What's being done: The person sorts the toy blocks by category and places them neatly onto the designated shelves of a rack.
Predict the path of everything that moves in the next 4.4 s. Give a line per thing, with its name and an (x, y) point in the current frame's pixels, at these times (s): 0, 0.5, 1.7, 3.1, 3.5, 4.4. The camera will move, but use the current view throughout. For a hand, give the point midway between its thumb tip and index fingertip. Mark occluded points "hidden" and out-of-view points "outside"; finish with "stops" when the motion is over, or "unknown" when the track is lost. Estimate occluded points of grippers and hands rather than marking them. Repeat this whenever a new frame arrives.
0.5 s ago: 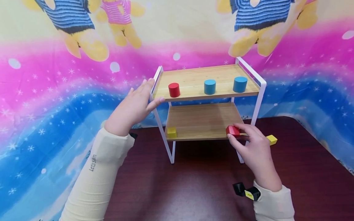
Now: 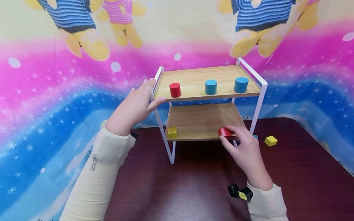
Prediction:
red cube block: (224, 133) (218, 134) (204, 132) (189, 130) stops
right hand: (225, 133) (219, 134) (203, 132) (188, 130) stops

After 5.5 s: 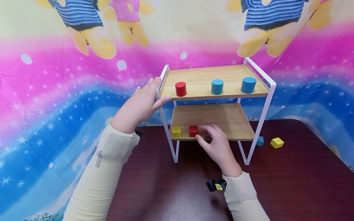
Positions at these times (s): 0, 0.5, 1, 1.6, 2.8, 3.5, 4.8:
right hand: (199, 132) (209, 133) (223, 130) (240, 125) (272, 121) (272, 124) (277, 135)

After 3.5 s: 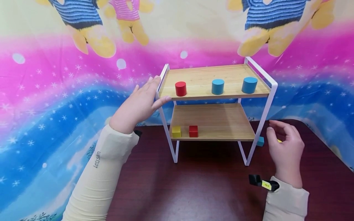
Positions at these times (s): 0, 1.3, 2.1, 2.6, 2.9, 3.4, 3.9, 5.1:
right hand: (273, 124) (278, 135) (285, 131) (284, 132) (283, 136) (283, 139) (283, 142) (285, 145)

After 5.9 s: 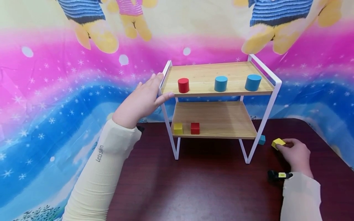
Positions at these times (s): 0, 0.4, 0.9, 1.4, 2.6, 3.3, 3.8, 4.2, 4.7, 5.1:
yellow cube block: (278, 144) (279, 142) (280, 140) (284, 138) (291, 133) (291, 130) (286, 129) (283, 128) (274, 129) (268, 129)
right hand: (284, 144) (284, 143) (286, 141) (290, 139) (296, 132) (295, 131) (291, 129) (287, 127) (278, 128) (271, 128)

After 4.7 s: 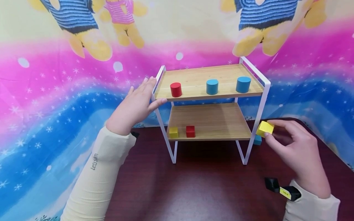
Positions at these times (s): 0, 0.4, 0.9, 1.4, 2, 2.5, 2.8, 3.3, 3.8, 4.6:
yellow cube block: (265, 130) (259, 130) (248, 129) (242, 128) (233, 125) (226, 126) (222, 127) (217, 129) (214, 130) (212, 131)
right hand: (269, 129) (263, 129) (252, 128) (246, 127) (238, 125) (231, 126) (227, 127) (222, 129) (218, 130) (216, 130)

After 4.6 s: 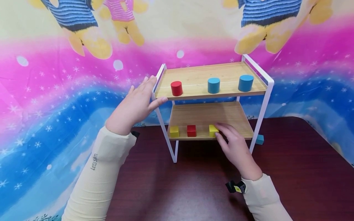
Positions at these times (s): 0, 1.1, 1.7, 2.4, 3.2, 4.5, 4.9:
right hand: (217, 130) (218, 130) (222, 129) (237, 125) (254, 121) (274, 117) (272, 121)

